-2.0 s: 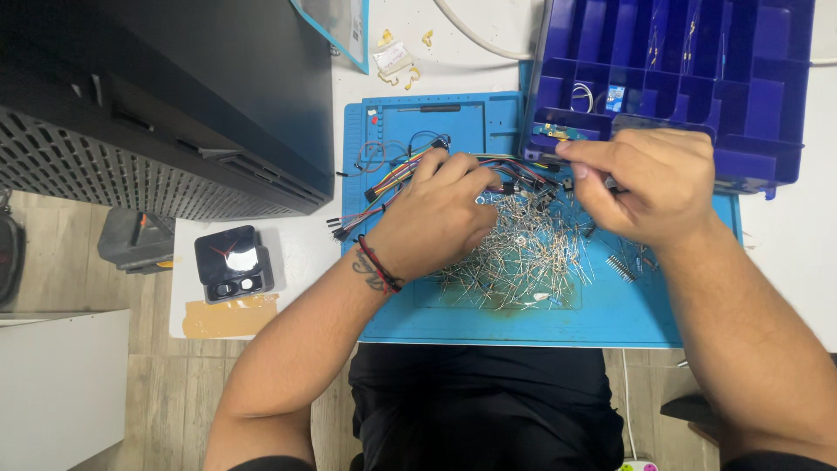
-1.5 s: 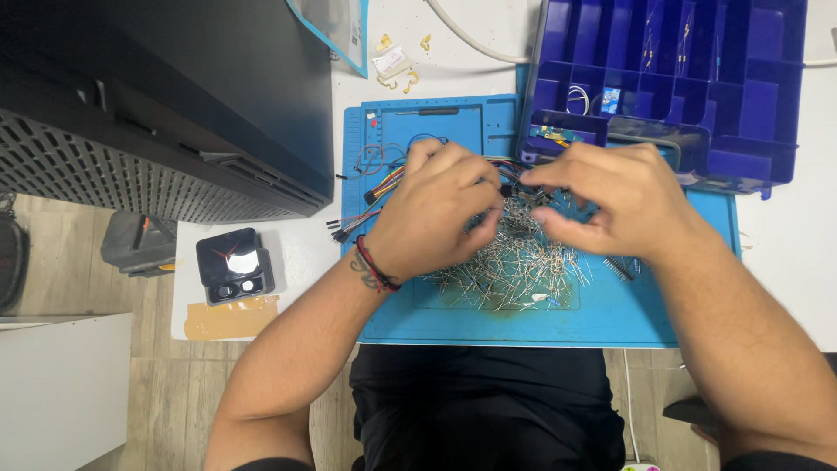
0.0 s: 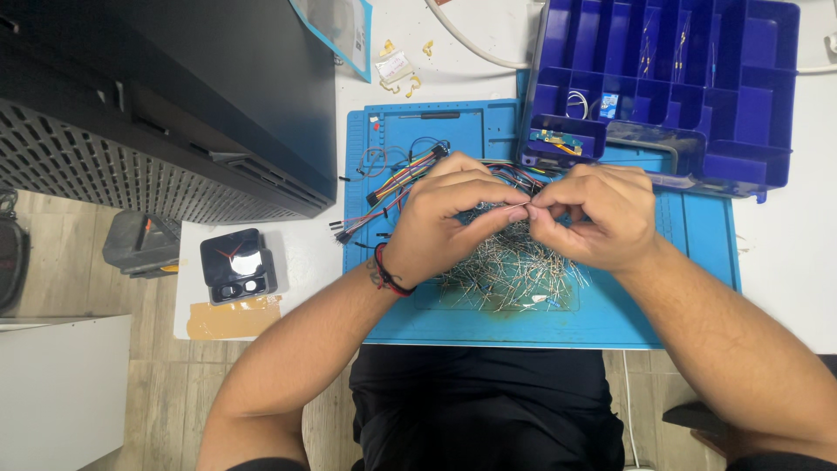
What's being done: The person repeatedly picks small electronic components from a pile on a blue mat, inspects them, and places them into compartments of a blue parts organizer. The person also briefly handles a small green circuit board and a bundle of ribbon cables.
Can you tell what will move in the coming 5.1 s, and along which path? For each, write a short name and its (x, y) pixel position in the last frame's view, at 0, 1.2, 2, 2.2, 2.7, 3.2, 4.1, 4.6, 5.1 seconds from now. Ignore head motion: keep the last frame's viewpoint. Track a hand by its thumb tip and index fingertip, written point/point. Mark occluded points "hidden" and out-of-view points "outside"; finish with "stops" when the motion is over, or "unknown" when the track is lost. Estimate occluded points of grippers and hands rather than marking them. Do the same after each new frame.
small resistor with wire leads: (528, 205) (525, 208) (525, 197) (524, 204) (526, 206) (526, 205) (518, 210) (519, 215) (566, 158)
left hand: (526, 212)/(528, 202) (513, 204)/(522, 202) (514, 200)/(523, 195) (515, 206)/(523, 202) (517, 212)/(527, 207) (518, 211)/(524, 204) (510, 208)/(507, 206) (512, 211)/(512, 208) (496, 183)/(490, 146)
right hand: (528, 196)/(538, 202) (520, 205)/(530, 208) (526, 191)/(532, 193) (523, 200)/(529, 201) (526, 202)/(534, 203) (526, 196)/(533, 199) (517, 206)/(529, 212) (512, 216)/(526, 218) (574, 152)/(587, 158)

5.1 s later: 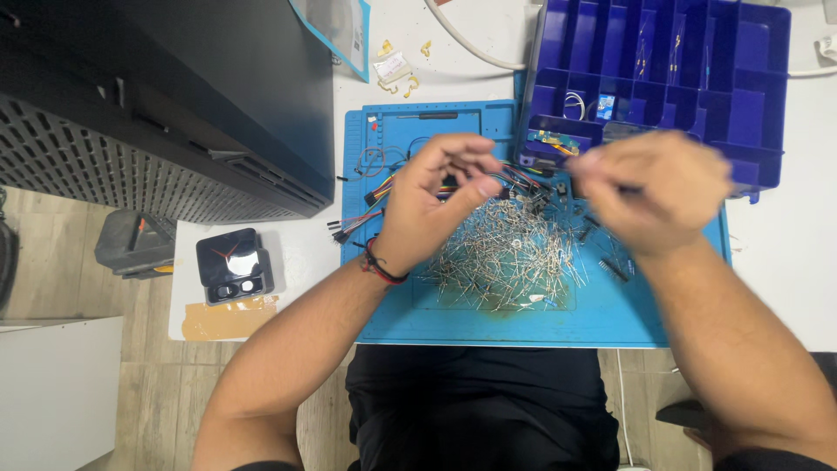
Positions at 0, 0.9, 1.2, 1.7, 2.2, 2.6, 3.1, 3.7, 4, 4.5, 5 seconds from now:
small resistor with wire leads: hidden hidden hidden hidden hidden hidden (507, 245) (513, 207) (524, 197) stops
left hand: (496, 183)/(490, 146) (517, 212)/(503, 207) (507, 210)/(498, 207) (480, 229)/(480, 231) (483, 283)/(468, 286) (482, 273)/(465, 291) (488, 244)/(487, 245) (500, 215)/(495, 214) (503, 213)/(506, 200) (511, 204)/(517, 200) (506, 197)/(514, 193)
right hand: (573, 152)/(585, 158) (690, 52)/(723, 27) (835, 23)/(830, 64) (656, 111)/(685, 140) (607, 140)/(635, 163) (579, 155)/(605, 181) (529, 236)/(535, 205) (522, 197)/(518, 200) (533, 189)/(536, 192) (521, 196)/(527, 197) (519, 195)/(527, 193)

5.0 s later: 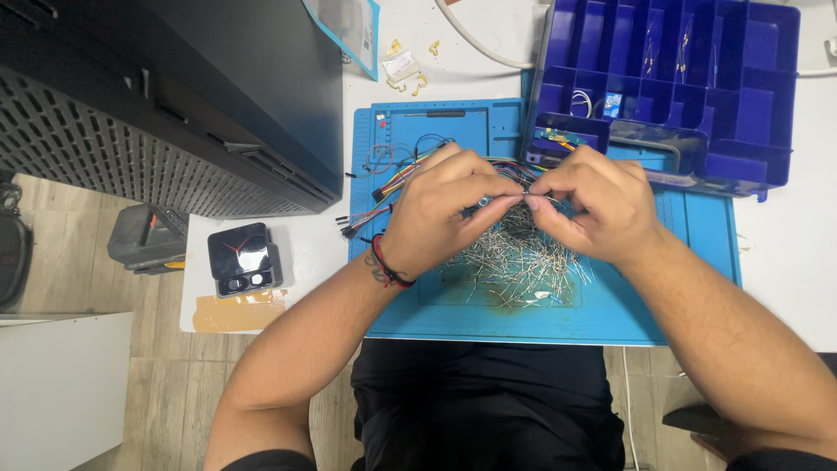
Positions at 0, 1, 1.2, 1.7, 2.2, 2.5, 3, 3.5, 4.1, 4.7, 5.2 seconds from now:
small resistor with wire leads: (524, 195) (527, 195) (525, 199) (528, 198) (526, 200) (527, 197) (529, 200) (525, 210) (530, 207) (735, 44) hidden
left hand: (512, 194)/(520, 189) (522, 197)/(530, 188) (518, 200)/(527, 196) (527, 204)/(536, 187) (520, 199)/(529, 197) (518, 196)/(527, 194) (518, 199)/(521, 198) (520, 205)/(525, 208) (518, 204)/(525, 201) (515, 188)/(517, 181) (517, 192)/(518, 186)
right hand: (525, 192)/(533, 190) (530, 188)/(531, 189) (527, 194)/(530, 194) (528, 194)/(533, 191) (530, 195)/(533, 198) (533, 191)/(535, 194) (534, 192)/(542, 192) (526, 204)/(536, 211) (533, 200)/(542, 205) (751, 61)/(752, 67) (754, 50)/(795, 25)

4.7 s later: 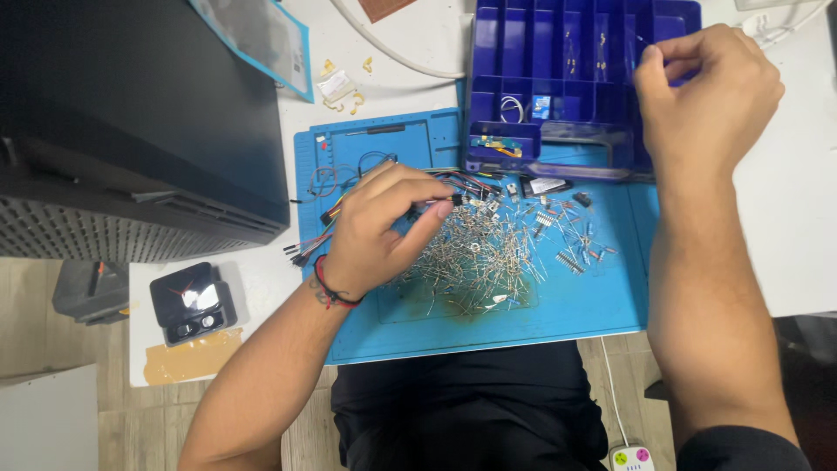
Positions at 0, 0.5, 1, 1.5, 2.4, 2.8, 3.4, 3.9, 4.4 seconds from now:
green LCD circuit board: hidden hidden (356, 270) (356, 270) (380, 245) (402, 228) (446, 191) stops
left hand: (447, 203)/(448, 196) (450, 206)/(451, 200) (371, 157)/(366, 185) (371, 171)/(342, 199) (352, 252)/(361, 244) (394, 210)/(397, 231) (428, 198)/(429, 172) (436, 205)/(431, 174) (436, 195)/(435, 174)
right hand: (659, 54)/(660, 61) (661, 43)/(693, 18) (569, 102)/(571, 74) (501, 158)/(493, 158) (489, 181)/(484, 177) (474, 195)/(471, 175) (468, 194)/(469, 172) (472, 192)/(474, 175) (473, 197)/(476, 180)

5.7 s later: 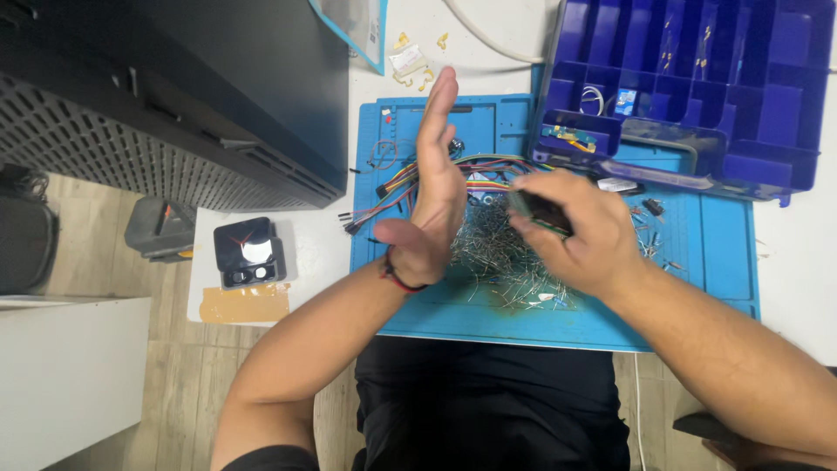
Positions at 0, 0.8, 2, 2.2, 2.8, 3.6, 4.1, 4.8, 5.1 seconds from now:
green LCD circuit board: (541, 213) (500, 235) (551, 182) (548, 183) (493, 240) (539, 193) (508, 181) (596, 23) (580, 12)
left hand: (375, 230)/(450, 85) (425, 298)/(447, 108) (289, 165)/(418, 58) (285, 162)/(424, 59) (386, 260)/(445, 93) (500, 190)/(512, 133) (482, 157)/(502, 131) (477, 162)/(475, 105) (450, 143)/(444, 94)
right hand: (520, 217)/(524, 183) (488, 241)/(488, 214) (539, 187)/(549, 160) (533, 187)/(547, 161) (470, 245)/(477, 222) (532, 196)/(551, 170) (519, 230)/(550, 131) (571, 93)/outside (569, 55)/outside

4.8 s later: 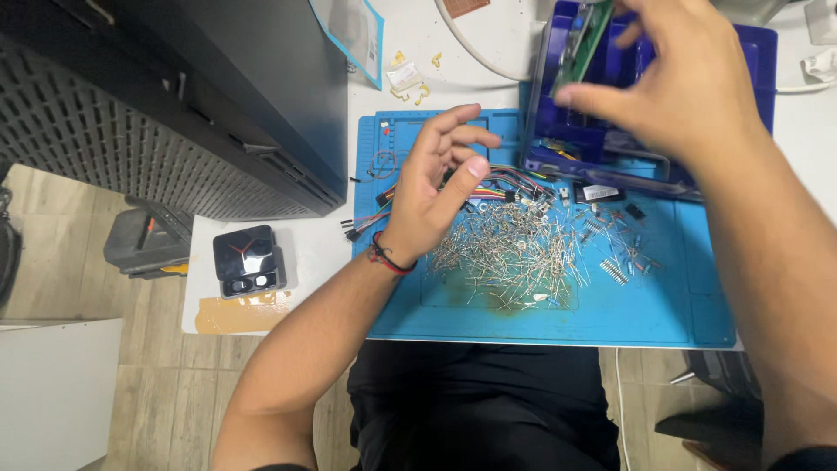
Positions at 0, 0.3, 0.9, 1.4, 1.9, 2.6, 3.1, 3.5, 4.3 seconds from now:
green LCD circuit board: (583, 42) (565, 32) (563, 47) stops
small black module with white label: (599, 192) (599, 192) (599, 192) (599, 192) (595, 195) (666, 186) (737, 179) (721, 178) (723, 174)
left hand: (482, 163)/(478, 112) (456, 146)/(449, 101) (458, 146)/(456, 113) (482, 168)/(486, 157) (496, 176)/(498, 161) (498, 176)/(499, 163) (498, 176)/(500, 163) (500, 177)/(501, 165) (500, 182)/(501, 165)
right hand: (562, 103)/(600, 9) (556, 70)/(582, 19) (566, 80)/outside (637, 222)/(594, 191) (623, 207)/(605, 185) (676, 197)/(689, 204) (754, 188)/(751, 176) (751, 187)/(733, 184) (752, 211)/(740, 211)

